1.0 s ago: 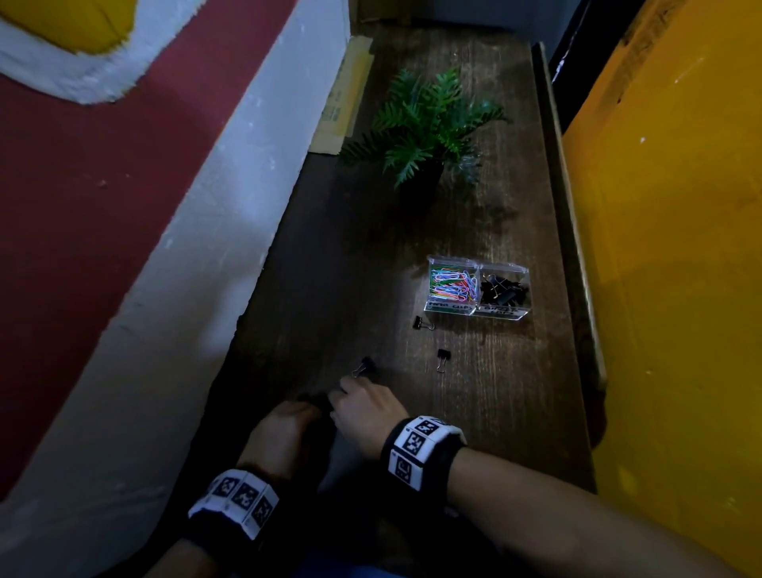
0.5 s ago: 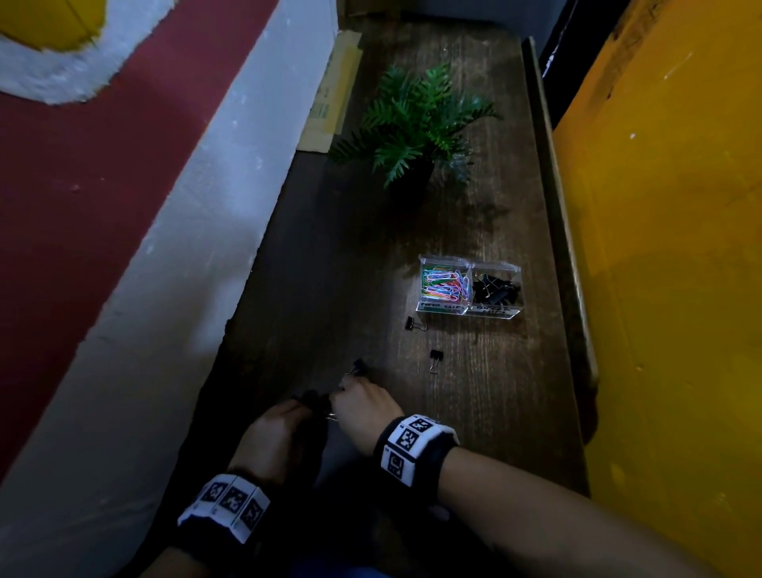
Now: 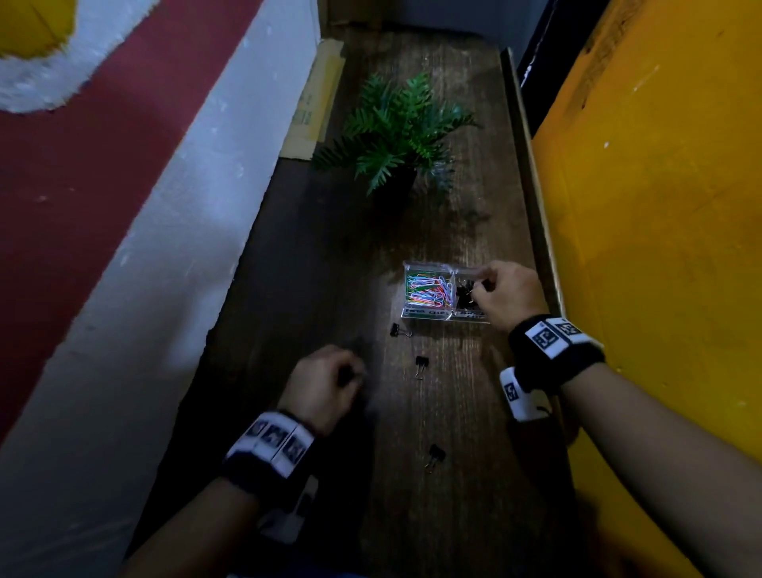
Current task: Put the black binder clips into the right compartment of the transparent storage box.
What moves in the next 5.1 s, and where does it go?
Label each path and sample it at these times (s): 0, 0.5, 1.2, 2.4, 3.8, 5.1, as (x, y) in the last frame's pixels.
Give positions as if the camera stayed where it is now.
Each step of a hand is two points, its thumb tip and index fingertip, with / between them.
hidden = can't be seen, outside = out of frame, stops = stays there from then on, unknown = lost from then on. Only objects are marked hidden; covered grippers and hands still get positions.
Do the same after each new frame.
black binder clip: (421, 364) (421, 364) (421, 364) (420, 363) (478, 282) hidden
black binder clip: (346, 374) (484, 298) hidden hidden hidden hidden
left hand: (352, 390)/(359, 383) (478, 301)/(479, 301) (300, 429)/(320, 405) (360, 442)/(373, 409) (367, 396)/(369, 383) (402, 345)/(409, 331)
right hand: (477, 284)/(475, 280) (476, 357)/(476, 344) (438, 474)/(419, 440) (435, 386)/(431, 385) (475, 282)/(472, 270) (458, 368)/(453, 362)

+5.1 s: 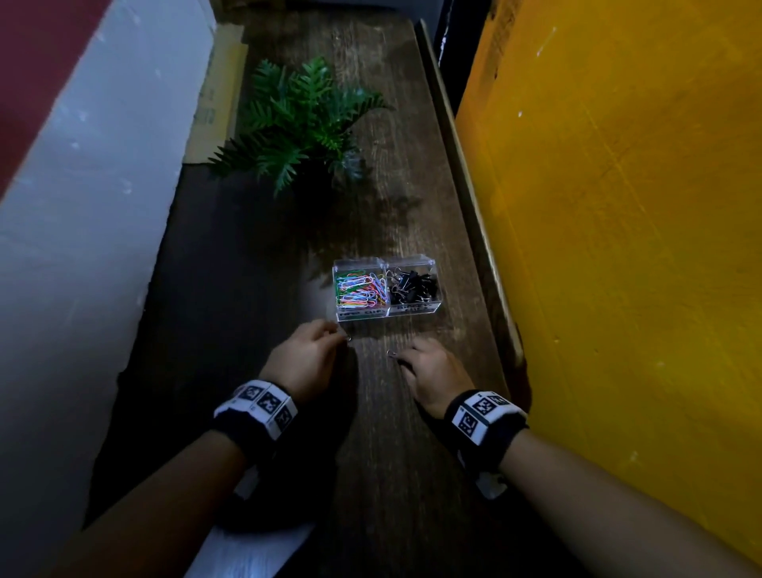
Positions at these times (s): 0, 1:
left hand: (339, 353)/(346, 337) (425, 265)/(429, 267)
right hand: (401, 366)/(397, 360) (460, 292)/(456, 279)

